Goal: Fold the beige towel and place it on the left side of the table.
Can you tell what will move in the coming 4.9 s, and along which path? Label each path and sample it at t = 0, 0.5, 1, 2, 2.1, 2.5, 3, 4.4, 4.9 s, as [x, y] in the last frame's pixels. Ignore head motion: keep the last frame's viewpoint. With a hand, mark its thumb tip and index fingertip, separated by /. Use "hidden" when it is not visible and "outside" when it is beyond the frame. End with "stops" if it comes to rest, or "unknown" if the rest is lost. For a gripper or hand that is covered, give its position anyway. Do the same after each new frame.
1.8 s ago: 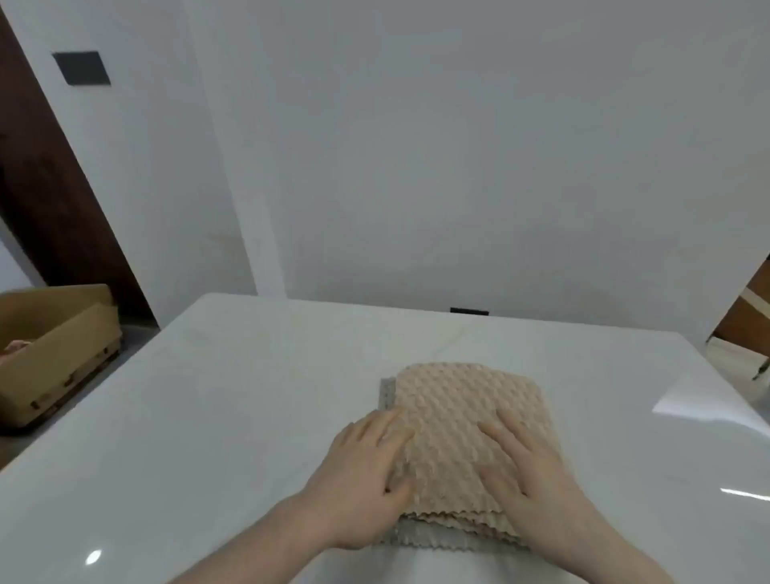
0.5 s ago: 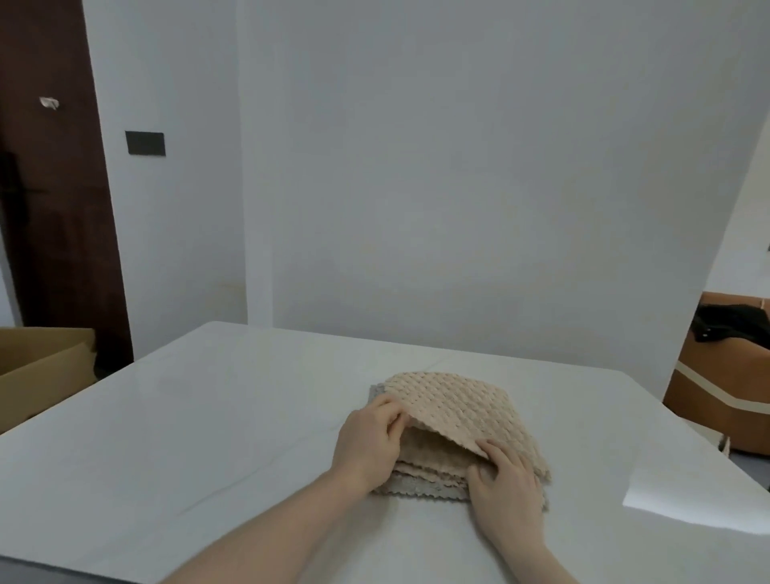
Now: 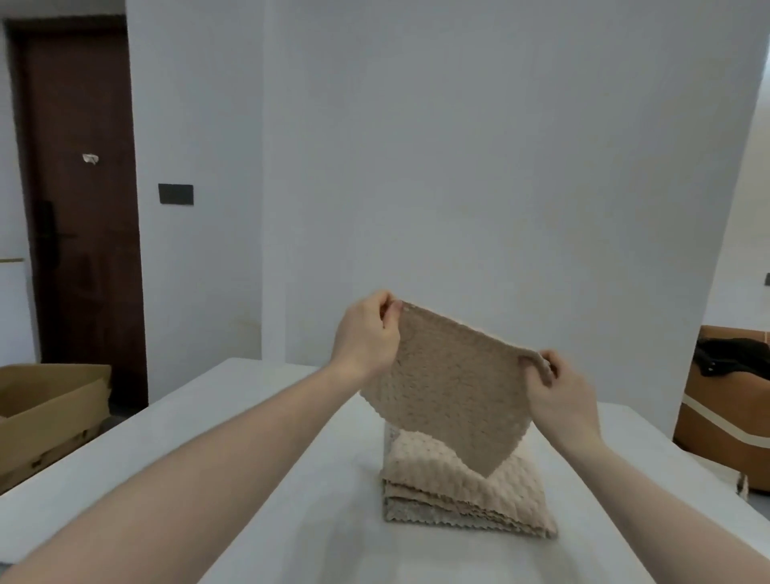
beige textured towel: [452, 383] [362, 483] [355, 531] [347, 543] [346, 548] [366, 548] [360, 549] [296, 539] [305, 540]
left hand: [394, 301]/[393, 325] [284, 338]/[280, 363] [285, 420]/[291, 438] [263, 539]/[265, 548] [263, 553]/[262, 566] [356, 545]/[356, 506] [316, 494]/[310, 469] [249, 497]/[257, 520] [273, 515]/[269, 504]
right hand: [531, 364]/[528, 379] [437, 380]/[437, 394] [414, 438]/[417, 451] [427, 558]/[409, 552] [425, 578]/[409, 570] [432, 524]/[440, 514] [423, 538]/[432, 540] [320, 536]/[322, 519] [333, 521]/[359, 484]

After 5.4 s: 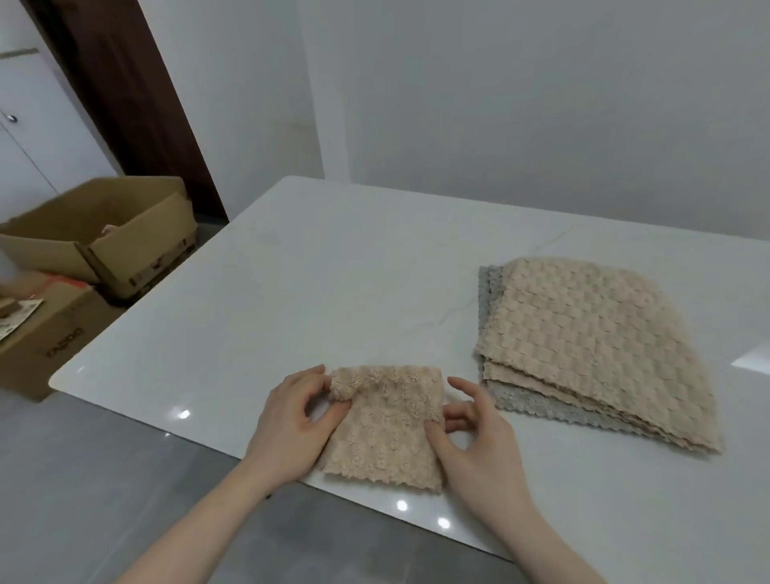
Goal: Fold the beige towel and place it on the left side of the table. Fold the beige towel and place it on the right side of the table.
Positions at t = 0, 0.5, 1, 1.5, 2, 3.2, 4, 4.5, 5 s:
beige textured towel: [385, 425] [386, 424] [327, 346] [214, 270] [143, 244] [257, 206] [295, 198] stops
left hand: [347, 400]/[347, 381] [318, 362]/[325, 374] [235, 362]/[255, 291] [114, 272]/[130, 227] [39, 225]/[76, 190] [216, 178]/[245, 172] [250, 176]/[279, 162] [166, 178]/[202, 168] [68, 161]/[104, 132]
right hand: [430, 427]/[445, 384] [455, 395]/[442, 394] [390, 308]/[383, 280] [231, 216]/[240, 212] [129, 213]/[151, 208] [242, 193]/[258, 196] [270, 191]/[303, 200] [207, 156]/[219, 143] [111, 138]/[132, 116]

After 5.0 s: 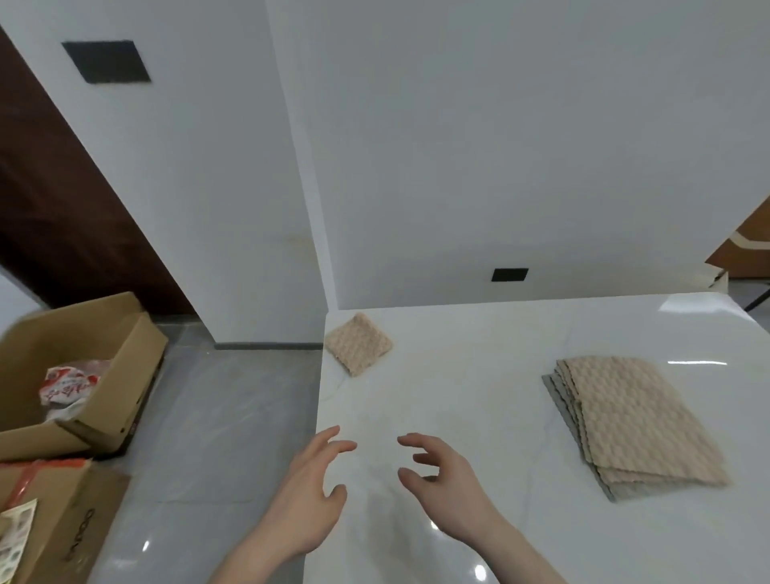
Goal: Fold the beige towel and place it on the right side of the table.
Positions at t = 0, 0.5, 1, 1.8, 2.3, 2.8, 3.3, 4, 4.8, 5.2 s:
left hand: [339, 482]/[358, 444] [366, 554]/[380, 508] [487, 520]/[490, 477] [661, 573]/[651, 524] [695, 551]/[681, 509] [659, 488]/[644, 452] [636, 476]/[626, 442] [631, 475]/[618, 453] [618, 471]/[621, 471] [611, 477]/[625, 479]
right hand: [403, 467]/[399, 437] [440, 546]/[431, 511] [582, 518]/[568, 490] outside/[761, 531] outside [711, 475]/[692, 448] [677, 483]/[665, 452] [689, 488]/[681, 463] [713, 479]/[711, 479] [726, 470]/[722, 467]

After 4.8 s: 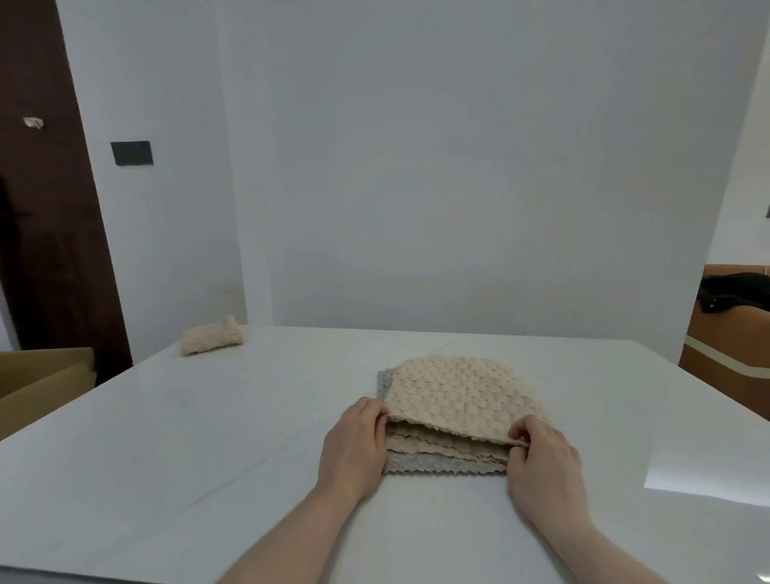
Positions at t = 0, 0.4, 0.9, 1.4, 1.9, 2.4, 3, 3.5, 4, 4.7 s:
beige textured towel: [460, 395] [463, 395] [467, 356] [447, 468] [437, 515] [437, 500] [437, 487] [435, 520] [437, 528] [437, 536]
left hand: [381, 413]/[389, 420] [377, 428]/[389, 426] [365, 306]/[373, 301] [290, 315]/[297, 328] [317, 394]/[331, 399] [347, 404]/[355, 394] [340, 407]/[341, 398] [314, 494]/[324, 485] [301, 562]/[322, 556] [333, 557]/[308, 578]
right hand: [524, 452]/[512, 442] [538, 435]/[526, 425] [571, 320]/[557, 309] [558, 327]/[554, 333] [522, 390]/[530, 428] [503, 393]/[502, 409] [519, 404]/[507, 408] [551, 497]/[536, 503] [567, 576]/[551, 580] [558, 548]/[554, 578]

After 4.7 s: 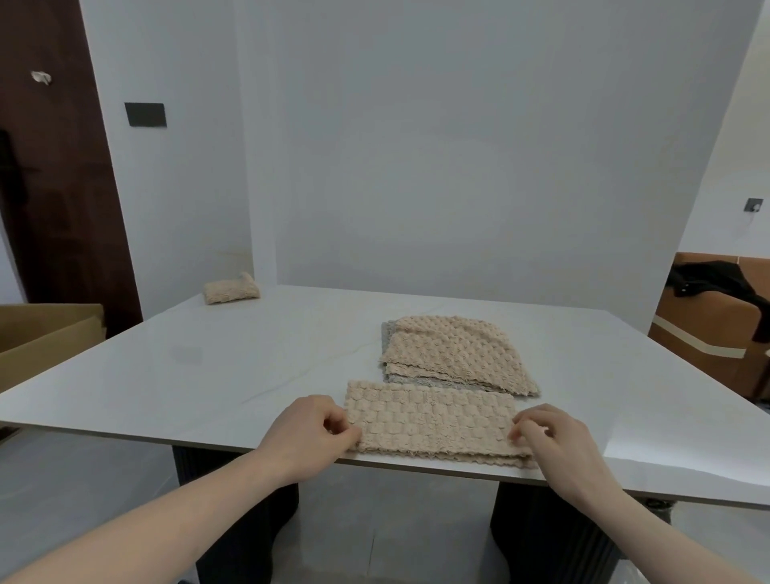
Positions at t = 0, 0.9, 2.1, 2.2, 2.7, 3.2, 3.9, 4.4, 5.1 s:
beige textured towel: [433, 421] [444, 423] [430, 421] [432, 417] [391, 412] [386, 412] [384, 412] [386, 413] [386, 351]
left hand: [359, 427]/[339, 442] [465, 433]/[457, 395] [356, 397]/[351, 385] [354, 395]/[351, 384] [350, 390]/[352, 381] [356, 382]/[350, 391] [357, 402]/[344, 410] [363, 390]/[351, 389] [353, 337]/[349, 342]
right hand: [520, 427]/[515, 445] [485, 411]/[504, 383] [500, 399]/[510, 388] [491, 380]/[501, 370] [389, 369]/[399, 351] [421, 390]/[413, 380] [409, 411]/[412, 402] [407, 413]/[426, 412] [413, 353]/[423, 356]

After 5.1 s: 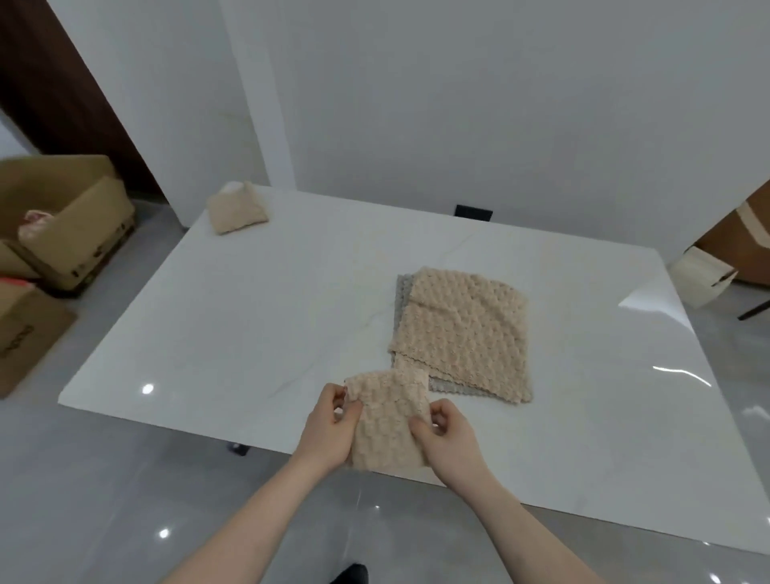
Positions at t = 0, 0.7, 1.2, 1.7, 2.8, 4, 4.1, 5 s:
beige textured towel: [387, 419] [513, 456] outside outside outside [682, 245] [685, 244] outside
left hand: [358, 401]/[355, 402] [457, 442]/[445, 398] [719, 556]/[678, 494] outside outside [673, 258]/[639, 255] [675, 258]/[630, 260] outside
right hand: [412, 425]/[420, 428] [535, 459]/[539, 448] outside outside outside [683, 255]/[664, 247] [688, 252]/[668, 243] outside

